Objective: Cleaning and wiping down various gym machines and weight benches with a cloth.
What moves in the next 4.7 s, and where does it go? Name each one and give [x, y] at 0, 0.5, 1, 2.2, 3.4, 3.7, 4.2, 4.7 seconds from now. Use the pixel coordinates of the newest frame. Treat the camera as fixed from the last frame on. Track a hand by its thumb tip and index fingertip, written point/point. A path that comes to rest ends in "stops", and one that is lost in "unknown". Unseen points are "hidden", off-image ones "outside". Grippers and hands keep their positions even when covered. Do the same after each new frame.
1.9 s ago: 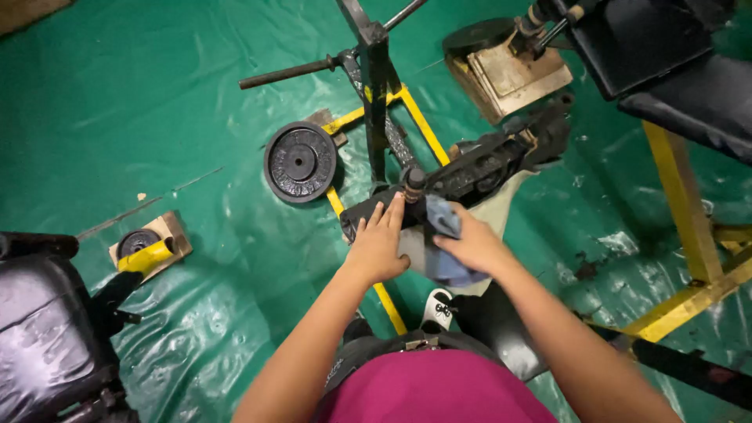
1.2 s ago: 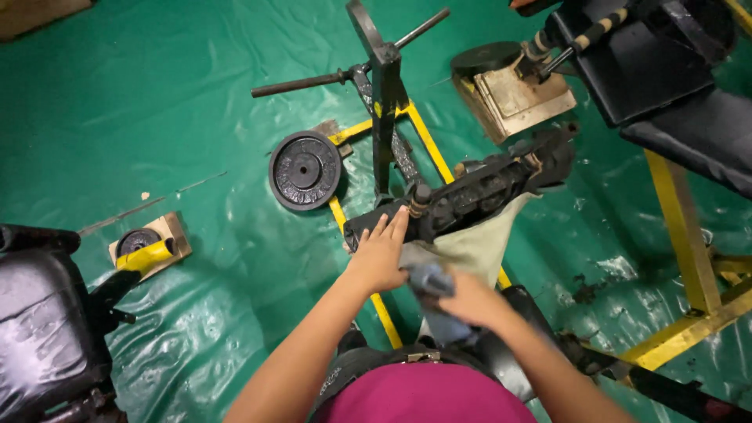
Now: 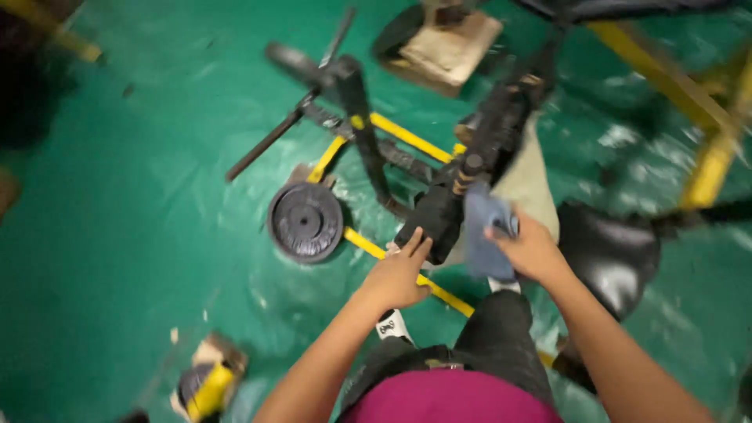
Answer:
blue cleaning cloth: [488, 233] [533, 273] [619, 264] [643, 240] [641, 247] [641, 248] [630, 250] [607, 244]
left hand: [428, 293]/[430, 239] [533, 284]/[528, 238] [577, 269]/[565, 243] [563, 292]/[546, 226] [563, 297]/[549, 228] [562, 293]/[549, 223] [565, 291]/[553, 221] [568, 287]/[552, 219]
right hand: [487, 229]/[500, 200] [546, 293]/[597, 271] [628, 257]/[673, 249] [627, 231]/[649, 220] [615, 239]/[640, 227] [614, 238]/[639, 226] [597, 242]/[618, 224] [571, 252]/[579, 228]

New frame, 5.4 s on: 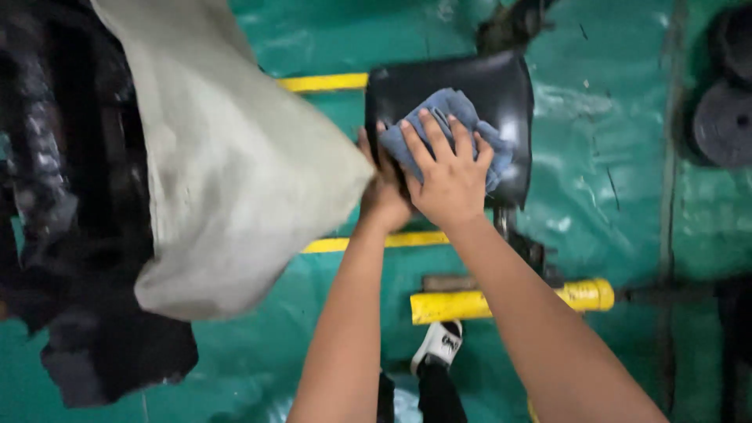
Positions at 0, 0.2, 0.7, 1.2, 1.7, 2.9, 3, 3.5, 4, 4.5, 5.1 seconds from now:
blue cleaning cloth: [447, 142] [453, 203] outside outside outside outside outside outside hidden hidden hidden
left hand: [433, 194]/[377, 132] [426, 208]/[383, 150] outside/[400, 414] outside outside outside outside outside unknown
right hand: [408, 167]/[405, 124] [425, 225]/[424, 186] outside outside unknown

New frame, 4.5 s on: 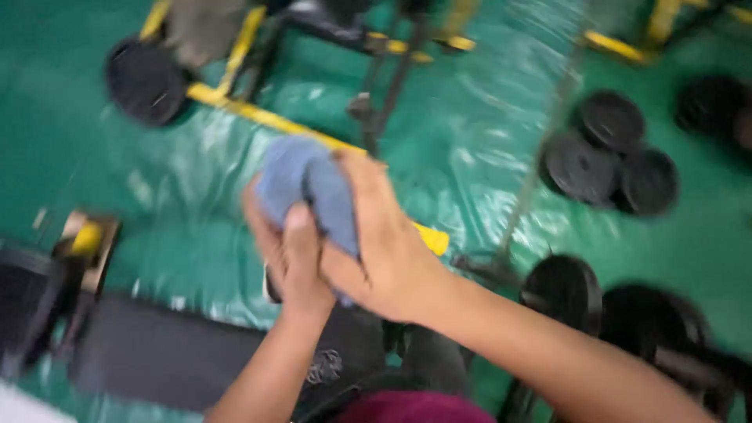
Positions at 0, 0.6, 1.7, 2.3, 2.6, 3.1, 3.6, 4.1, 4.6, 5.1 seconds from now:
blue cleaning cloth: [308, 197] [332, 183] [345, 167] [366, 128] [316, 192] [348, 153] [375, 120] [364, 181] [363, 219] [343, 193]
left hand: [311, 215]/[287, 175] [308, 194]/[301, 151] [342, 207]/[272, 157] [394, 225]/[314, 237] [355, 164]/[277, 192] [364, 182]/[284, 188] [383, 212]/[282, 215] [378, 265]/[289, 245] [386, 275]/[332, 256] [368, 262]/[277, 269]
right hand: [323, 247]/[348, 155] [341, 226]/[355, 149] [417, 185]/[382, 132] [401, 132]/[370, 92] [363, 211]/[310, 179] [404, 185]/[321, 130] [378, 163]/[359, 117] [380, 192]/[354, 155] [396, 214]/[352, 216] [377, 198]/[343, 172]

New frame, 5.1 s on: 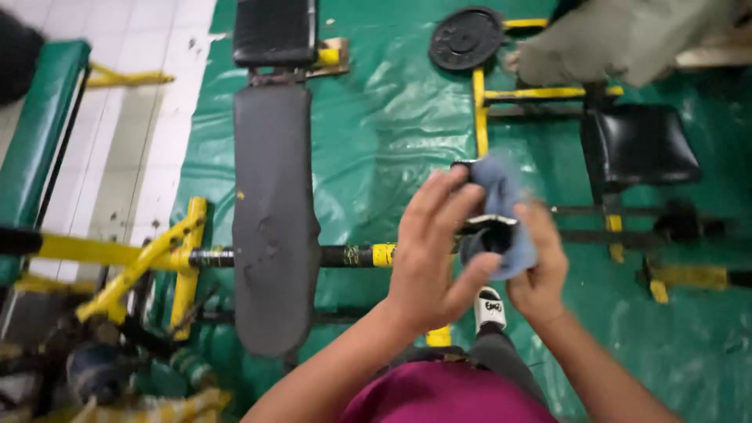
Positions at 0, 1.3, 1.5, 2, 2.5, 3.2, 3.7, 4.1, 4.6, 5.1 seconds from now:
blue cleaning cloth: [502, 217] [558, 169] [490, 146] [489, 144] [514, 197] [491, 243] [522, 274] [440, 286] [429, 299] [444, 282]
left hand: [487, 253]/[458, 184] [510, 177]/[515, 154] [505, 175]/[503, 150] [507, 179]/[514, 150] [541, 192]/[500, 167] [490, 253]/[435, 232] [506, 274]/[484, 242] [445, 276]/[431, 256] [419, 289]/[421, 276] [425, 274]/[413, 257]
right hand: [510, 248]/[523, 210] [570, 180]/[545, 127] [504, 162]/[478, 139] [523, 160]/[488, 129] [527, 193]/[513, 167] [495, 236]/[482, 210] [546, 270]/[513, 252] [465, 301]/[443, 250] [444, 304]/[440, 264] [453, 290]/[460, 253]

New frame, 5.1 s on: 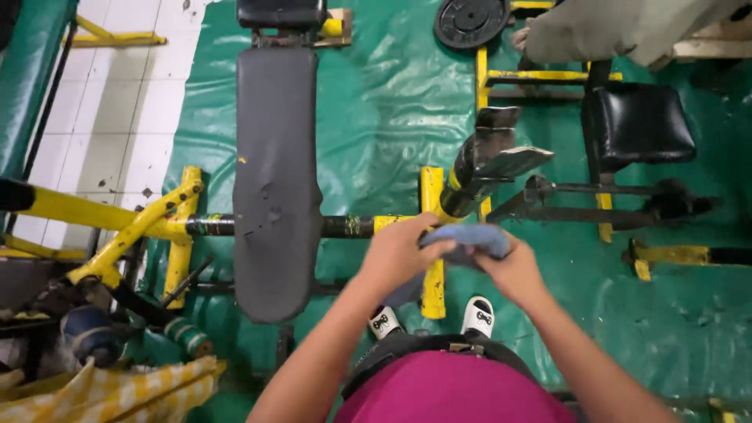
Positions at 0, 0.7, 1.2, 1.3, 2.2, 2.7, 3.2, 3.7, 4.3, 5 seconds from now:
blue cleaning cloth: [461, 247] [430, 151] [437, 177] [446, 167] [435, 203] [486, 241] [520, 190] [481, 178] [474, 200] [501, 159]
left hand: [446, 235]/[433, 219] [457, 188]/[449, 176] [459, 209]/[458, 207] [462, 210]/[471, 219] [450, 222]/[445, 225] [467, 225]/[479, 227] [541, 225]/[524, 222] [486, 235]/[466, 230] [497, 226]/[461, 200] [525, 195]/[470, 159]
right hand: [467, 256]/[474, 222] [530, 196]/[561, 155] [478, 241]/[477, 230] [465, 243]/[466, 221] [502, 228]/[475, 237] [523, 287]/[527, 267] [493, 242]/[490, 214] [485, 171]/[466, 181] [471, 202]/[461, 204] [506, 201]/[500, 174]

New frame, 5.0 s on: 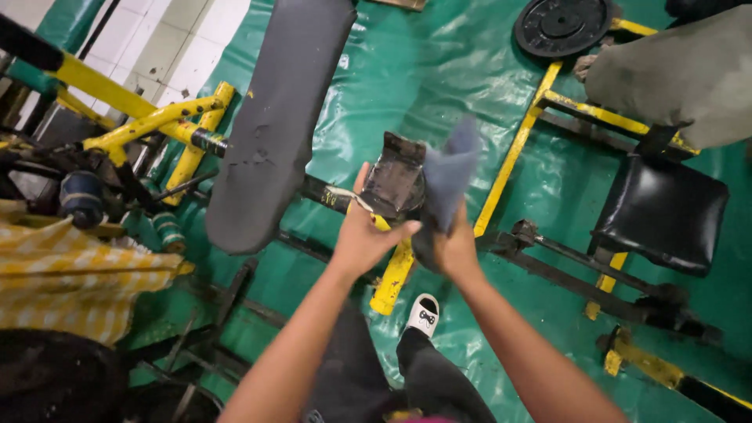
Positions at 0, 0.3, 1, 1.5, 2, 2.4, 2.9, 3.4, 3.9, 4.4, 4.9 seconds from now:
blue cleaning cloth: [447, 182] [438, 205] [447, 215] [444, 205] [433, 218] [446, 194] [446, 201] [436, 229] [433, 239] [447, 244] [443, 251]
left hand: [415, 227]/[376, 168] [417, 221]/[394, 179] [425, 219]/[393, 170] [411, 222]/[365, 207] [410, 230]/[384, 204] [413, 235]/[389, 205] [413, 239]/[391, 208] [417, 240]/[393, 209] [413, 238]/[390, 209] [414, 253]/[411, 244] [429, 259]/[427, 248]
right hand: [432, 226]/[440, 198] [418, 239]/[428, 225] [430, 233]/[426, 228] [437, 219]/[427, 210] [427, 224]/[423, 212] [429, 220]/[425, 211] [434, 223]/[437, 207] [435, 221]/[428, 214] [431, 239]/[430, 237] [452, 245]/[444, 235] [449, 251]/[442, 239]

